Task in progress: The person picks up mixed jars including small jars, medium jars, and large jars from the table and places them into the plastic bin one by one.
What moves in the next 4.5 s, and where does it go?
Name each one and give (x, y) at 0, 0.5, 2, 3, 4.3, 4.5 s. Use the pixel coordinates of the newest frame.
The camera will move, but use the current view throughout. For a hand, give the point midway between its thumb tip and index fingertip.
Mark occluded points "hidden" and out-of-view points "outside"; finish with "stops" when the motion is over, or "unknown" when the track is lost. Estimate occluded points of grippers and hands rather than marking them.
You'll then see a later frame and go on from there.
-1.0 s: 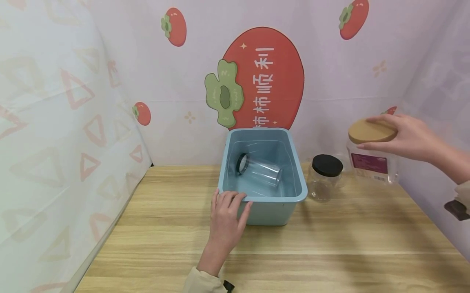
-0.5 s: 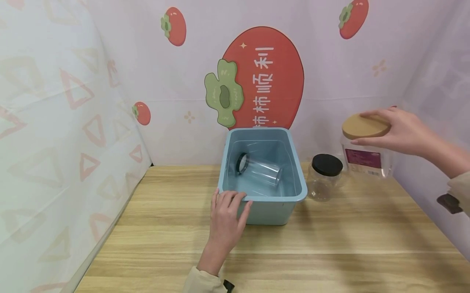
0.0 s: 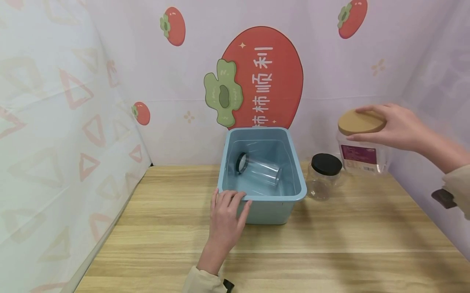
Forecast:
large clear jar with gold lid and purple label: (363, 147) (357, 144) (341, 139) (332, 137) (318, 135) (316, 135)
right hand: (357, 124) (350, 121) (335, 114) (324, 112) (309, 111) (307, 111)

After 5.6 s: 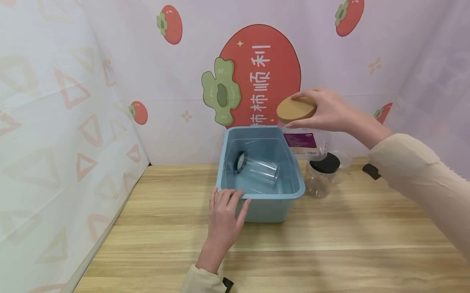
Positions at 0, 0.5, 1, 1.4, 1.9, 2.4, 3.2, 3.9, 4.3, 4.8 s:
large clear jar with gold lid and purple label: (303, 134) (294, 136) (289, 137) (286, 139) (281, 141) (277, 143) (270, 146) (265, 151) (263, 154) (261, 156)
right hand: (291, 111) (283, 114) (276, 116) (272, 117) (269, 119) (265, 121) (257, 125) (252, 131) (250, 134) (248, 137)

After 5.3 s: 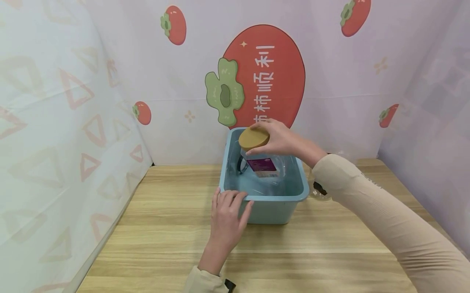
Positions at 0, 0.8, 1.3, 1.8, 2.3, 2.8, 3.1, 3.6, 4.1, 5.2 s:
large clear jar with gold lid and purple label: (263, 160) (263, 163) (257, 177) stops
right hand: (249, 141) (249, 145) (253, 143) (267, 142) (277, 140) (286, 140) (291, 140) (298, 142) (304, 144) (316, 149)

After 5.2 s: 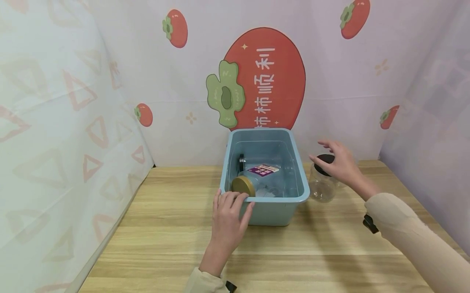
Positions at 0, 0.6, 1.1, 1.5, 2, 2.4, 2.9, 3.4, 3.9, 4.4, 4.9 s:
right hand: (317, 151) (322, 154) (326, 157) (327, 161) (327, 165) (326, 167) (326, 168) (325, 168) (326, 166) stops

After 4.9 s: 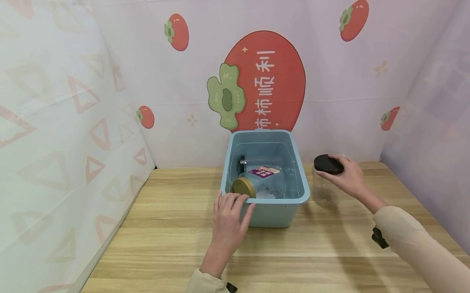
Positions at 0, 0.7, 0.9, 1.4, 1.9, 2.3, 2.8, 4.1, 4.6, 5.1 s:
medium clear jar with black lid: (327, 180) (327, 178) (327, 177) (328, 175) (328, 172) (328, 169) (328, 165) (326, 155) (325, 152) (323, 147)
right hand: (326, 165) (325, 162) (324, 161) (324, 158) (324, 154) (324, 152) (323, 147) (319, 136) (317, 133) (314, 129)

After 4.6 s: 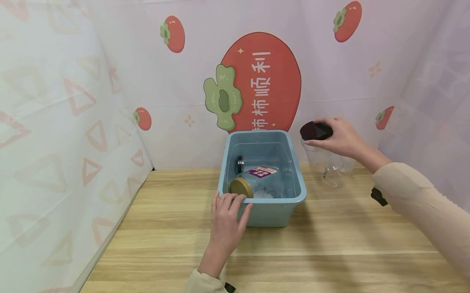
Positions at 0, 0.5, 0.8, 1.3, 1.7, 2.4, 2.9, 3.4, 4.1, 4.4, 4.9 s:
medium clear jar with black lid: (321, 151) (319, 147) (317, 145) (314, 141) (310, 140) (305, 139) (298, 140) (293, 142) (284, 144) (281, 145) (277, 148)
right hand: (313, 133) (310, 129) (307, 126) (303, 122) (298, 121) (291, 120) (285, 122) (280, 124) (270, 127) (267, 128) (262, 131)

